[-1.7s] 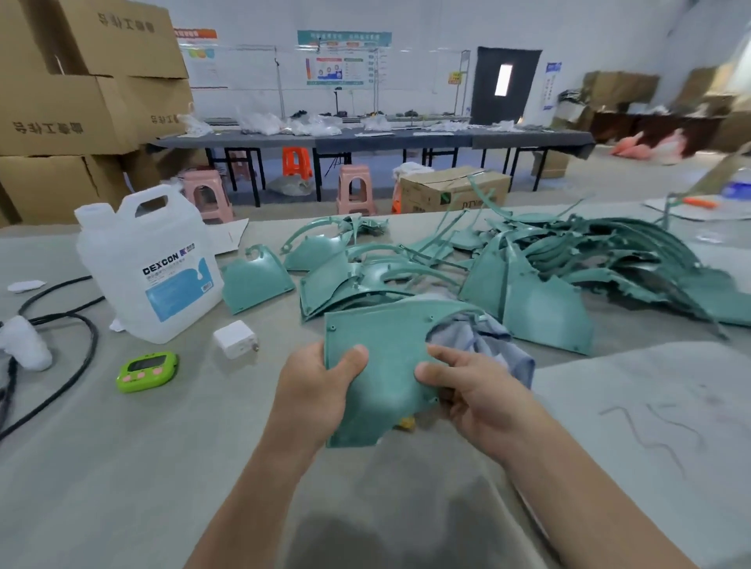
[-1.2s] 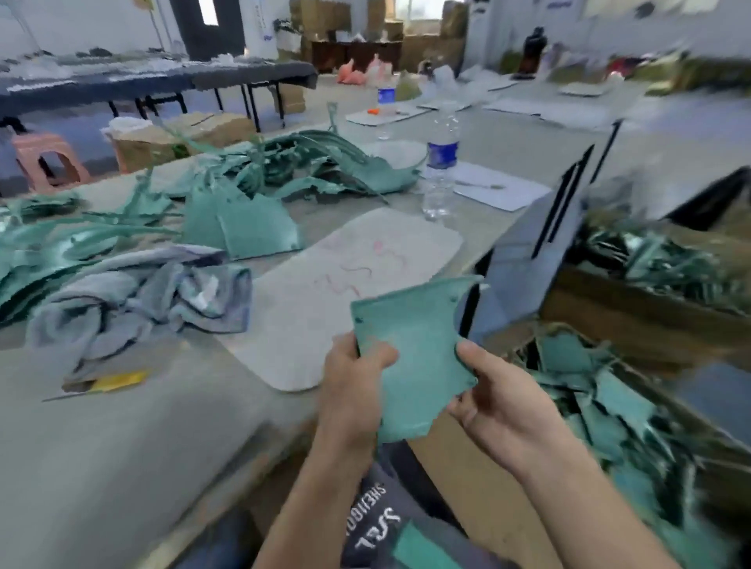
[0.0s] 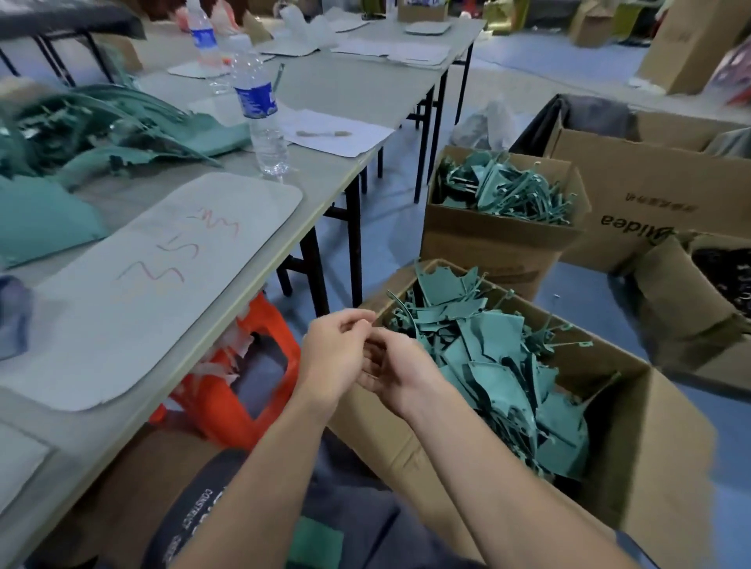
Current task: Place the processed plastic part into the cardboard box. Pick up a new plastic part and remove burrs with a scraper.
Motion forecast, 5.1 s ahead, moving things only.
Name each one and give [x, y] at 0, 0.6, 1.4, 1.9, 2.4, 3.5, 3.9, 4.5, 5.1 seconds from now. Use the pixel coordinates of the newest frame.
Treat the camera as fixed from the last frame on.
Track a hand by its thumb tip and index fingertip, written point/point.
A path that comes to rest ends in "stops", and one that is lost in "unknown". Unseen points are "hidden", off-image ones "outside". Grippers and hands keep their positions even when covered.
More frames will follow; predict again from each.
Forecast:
left hand: [362, 324]/[378, 312] outside outside outside outside outside outside outside outside
right hand: [357, 335]/[352, 332] outside outside outside outside outside outside outside outside

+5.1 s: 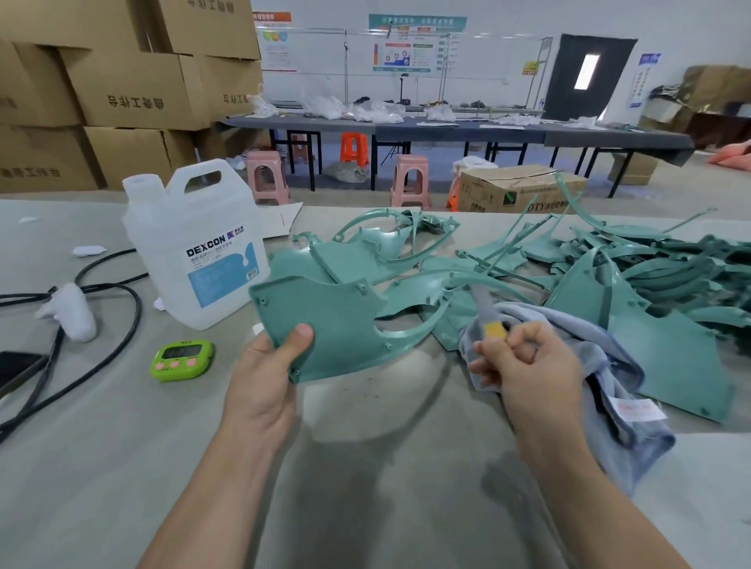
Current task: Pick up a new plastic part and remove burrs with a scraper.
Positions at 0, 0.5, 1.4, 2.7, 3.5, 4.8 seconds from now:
green plastic part: [325, 325] [330, 351] [334, 382] [327, 376] [320, 374] [321, 375]
yellow-handled scraper: [492, 327] [445, 356] [436, 373] [416, 364] [409, 380] [404, 378]
left hand: [309, 329]/[313, 310] [320, 356]/[327, 328] [312, 393]/[325, 380] [301, 389]/[316, 371] [308, 370]/[322, 365] [308, 374]/[321, 367]
right hand: [486, 343]/[508, 348] [452, 374]/[472, 373] [452, 386]/[452, 388] [416, 390]/[446, 381] [414, 405]/[440, 396] [412, 398]/[428, 388]

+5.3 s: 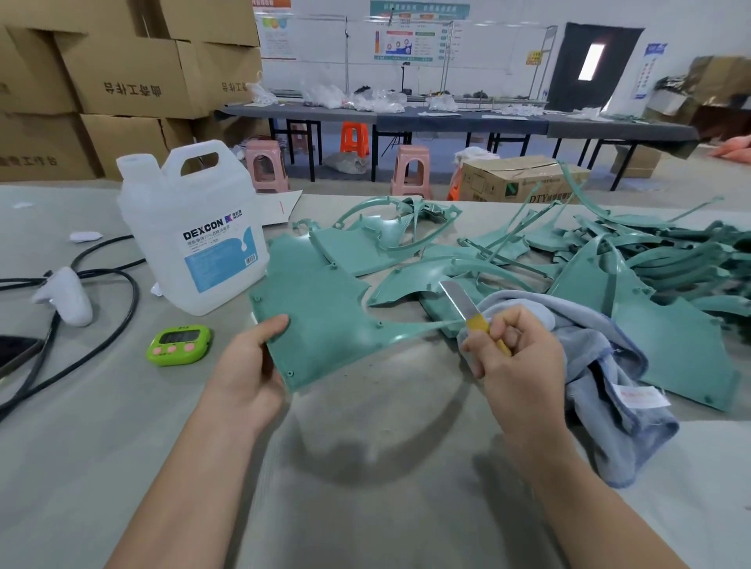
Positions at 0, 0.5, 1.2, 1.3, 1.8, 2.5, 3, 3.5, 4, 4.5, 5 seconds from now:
green plastic part: [315, 311] [320, 323] [327, 322] [329, 323] [325, 323] [322, 322] [326, 328] [391, 333] [381, 361] [371, 324] [377, 322]
yellow-handled scraper: [474, 320] [496, 315] [496, 314] [477, 318] [463, 319] [530, 318] [514, 322] [486, 315] [484, 316] [459, 317] [441, 350]
left hand: [291, 323]/[303, 305] [296, 332]/[312, 315] [305, 335]/[319, 319] [310, 336]/[322, 319] [306, 335]/[316, 320] [303, 337]/[313, 322] [306, 338]/[317, 324] [369, 362]/[373, 342] [355, 332]/[363, 336] [356, 333]/[356, 311] [361, 332]/[361, 311]
right hand: [472, 337]/[493, 344] [495, 324]/[507, 340] [485, 321]/[494, 341] [464, 330]/[471, 346] [452, 345]/[455, 354] [508, 331]/[520, 338] [497, 337]/[506, 339] [438, 339]/[466, 348] [458, 336]/[462, 340] [460, 333]/[473, 337] [441, 367]/[450, 367]

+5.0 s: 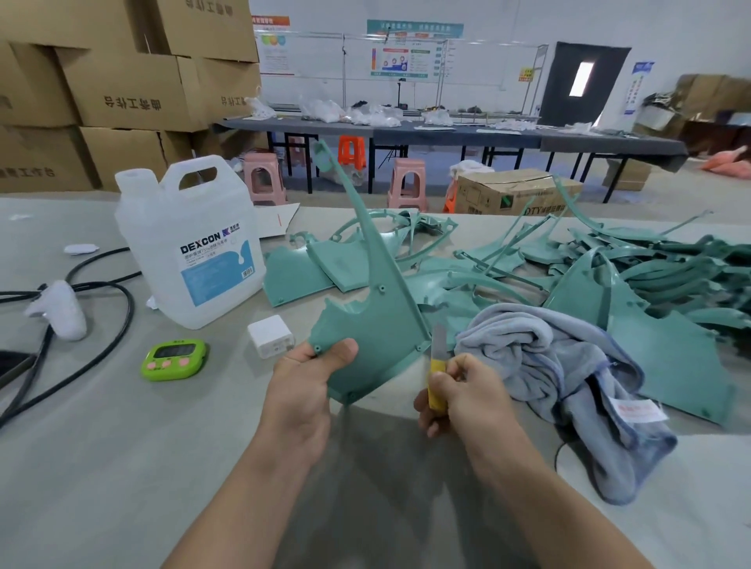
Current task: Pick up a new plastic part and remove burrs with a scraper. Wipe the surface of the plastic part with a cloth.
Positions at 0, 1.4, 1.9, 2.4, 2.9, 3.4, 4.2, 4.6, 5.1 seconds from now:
green plastic part: [373, 337] [360, 341] [362, 347] [365, 352] [407, 347] [405, 346] [347, 354] [361, 376] [356, 382]
yellow-handled scraper: [438, 364] [391, 406] [408, 389] [440, 348] [434, 337] [444, 340] [462, 339] [456, 395] [466, 401]
left hand: [357, 347]/[357, 325] [319, 338]/[347, 332] [324, 343]/[348, 338] [342, 362]/[351, 333] [387, 376]/[410, 351] [374, 374]/[407, 331] [341, 411]/[381, 370] [351, 364]/[334, 340] [355, 375]/[307, 356]
right hand: [438, 382]/[447, 381] [417, 408]/[431, 423] [432, 398]/[448, 412] [450, 376]/[474, 390] [447, 350]/[476, 382] [456, 356]/[486, 378] [474, 359]/[498, 376] [478, 352]/[502, 387] [525, 329]/[528, 322]

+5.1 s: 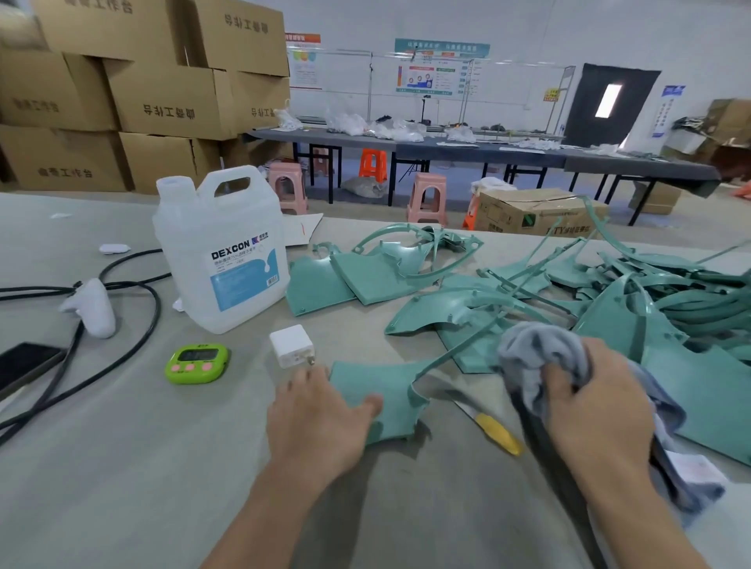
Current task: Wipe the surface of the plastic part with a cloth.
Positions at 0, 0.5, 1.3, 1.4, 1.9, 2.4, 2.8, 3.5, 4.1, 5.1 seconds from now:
green plastic part: [375, 399] [355, 381] [371, 405] [355, 404] [356, 399] [390, 371] [375, 360] [414, 337] [467, 417] hidden
grey-blue cloth: [593, 399] [499, 413] [503, 408] [496, 415] [495, 407] [489, 403] [517, 385] [563, 391] stops
left hand: [376, 392]/[328, 369] [355, 395]/[360, 374] [362, 358]/[387, 368] [349, 360]/[369, 378] [342, 356]/[372, 357] [352, 345]/[347, 379] [332, 340]/[332, 371] [452, 391]/[460, 348] [450, 379]/[425, 338] unknown
right hand: [556, 356]/[559, 349] [373, 421]/[370, 377] [398, 368]/[382, 349] [380, 438]/[365, 416] [379, 373]/[372, 370] [459, 340]/[457, 340] [513, 307]/[516, 313] [449, 353]/[418, 355] [492, 423]/[467, 409] unknown

